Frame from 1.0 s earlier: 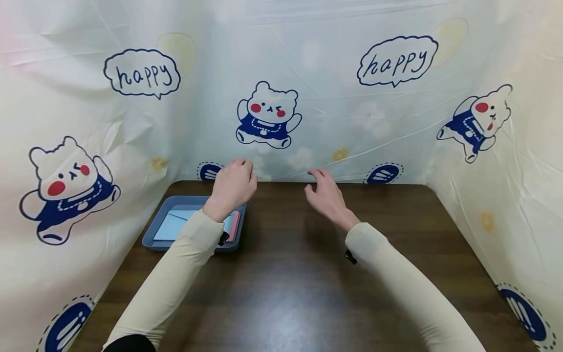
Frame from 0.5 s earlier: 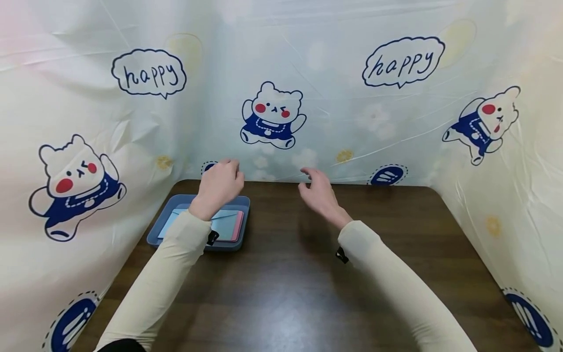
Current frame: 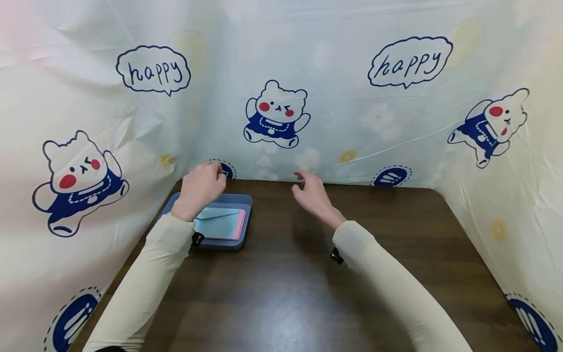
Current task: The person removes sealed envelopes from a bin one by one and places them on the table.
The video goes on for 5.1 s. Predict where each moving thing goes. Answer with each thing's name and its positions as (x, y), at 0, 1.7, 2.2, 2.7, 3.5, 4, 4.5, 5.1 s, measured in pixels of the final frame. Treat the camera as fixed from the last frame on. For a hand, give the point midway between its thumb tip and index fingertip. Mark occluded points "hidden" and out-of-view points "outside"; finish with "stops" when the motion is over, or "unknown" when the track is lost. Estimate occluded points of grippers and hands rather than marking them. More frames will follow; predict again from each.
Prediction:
left hand: (211, 179) (178, 211) unknown
right hand: (285, 179) (231, 210) (224, 216) (222, 222) stops

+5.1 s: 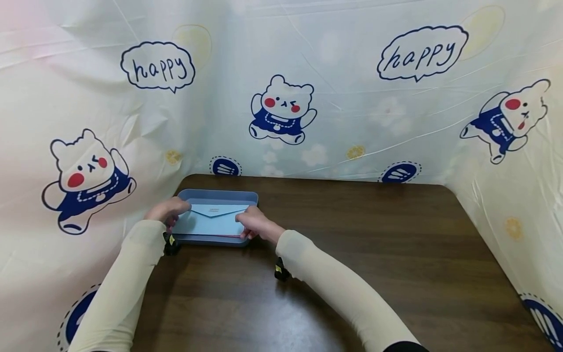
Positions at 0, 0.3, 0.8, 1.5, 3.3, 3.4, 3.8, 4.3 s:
light blue envelope: (209, 219) (209, 219) (212, 215) (214, 213) (221, 211) (222, 210) (225, 210) (231, 210)
left hand: (175, 209) (174, 209) (177, 209) (179, 211) (183, 205) (184, 205) (187, 204) (192, 202)
right hand: (229, 221) (230, 218) (234, 214) (238, 215) (246, 217) (247, 217) (251, 218) (257, 217)

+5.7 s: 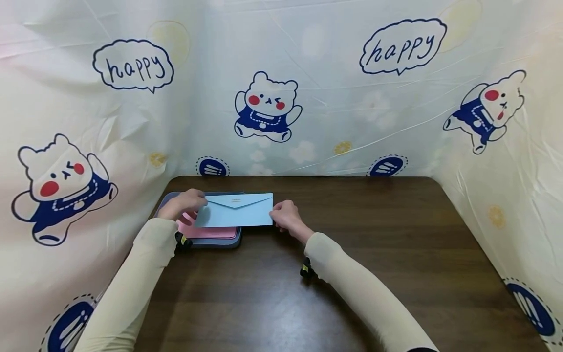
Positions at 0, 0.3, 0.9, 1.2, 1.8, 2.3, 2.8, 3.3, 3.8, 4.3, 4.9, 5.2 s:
light blue envelope: (235, 210) (239, 210) (244, 208) (247, 208) (252, 209) (256, 208) (263, 207) (267, 207) (273, 205) (278, 204) (281, 204) (284, 204)
left hand: (196, 200) (199, 200) (206, 199) (209, 201) (215, 207) (226, 233) (230, 243) stops
right hand: (264, 217) (266, 216) (272, 215) (273, 213) (278, 214) (283, 212) (289, 213) (293, 211) (298, 211) (303, 210) (307, 210) (309, 210)

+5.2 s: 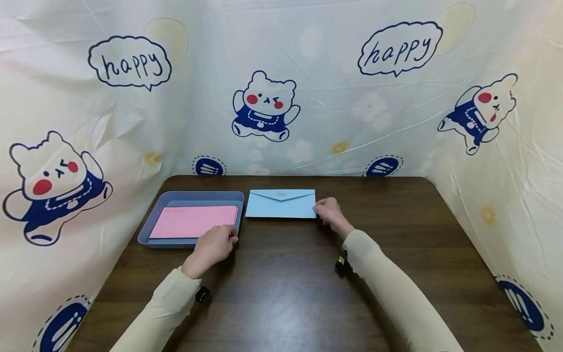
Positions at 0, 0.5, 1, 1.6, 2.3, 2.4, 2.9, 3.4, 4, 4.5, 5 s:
right hand: (306, 210) (308, 210) (308, 210) (308, 210) (307, 209) (307, 209) (308, 209) (305, 211) (289, 223) stops

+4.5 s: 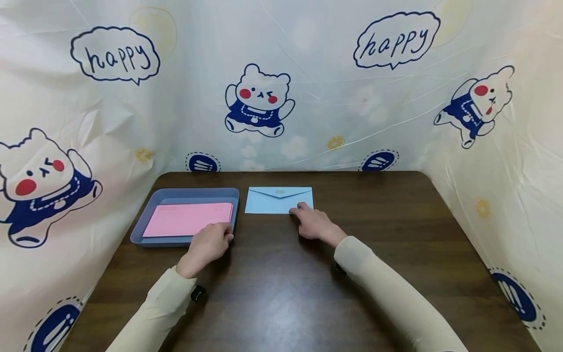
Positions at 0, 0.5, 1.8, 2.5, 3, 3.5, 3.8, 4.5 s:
light blue envelope: (280, 200) (279, 199) (281, 192) (282, 187) stops
right hand: (286, 218) (285, 218) (286, 210) (286, 204) (286, 203) (286, 203) (287, 203) (280, 199)

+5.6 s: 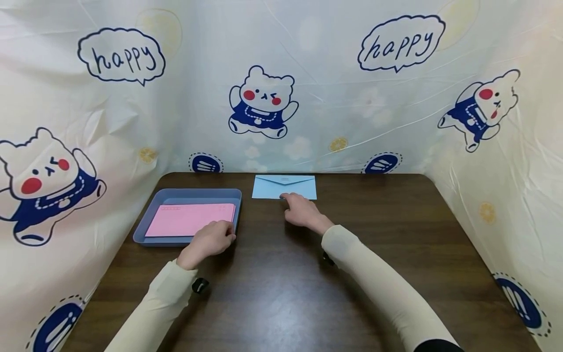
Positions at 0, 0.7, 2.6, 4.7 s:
left hand: (224, 240) (225, 240) (173, 206) unknown
right hand: (275, 203) (269, 202) (228, 208) (210, 220)

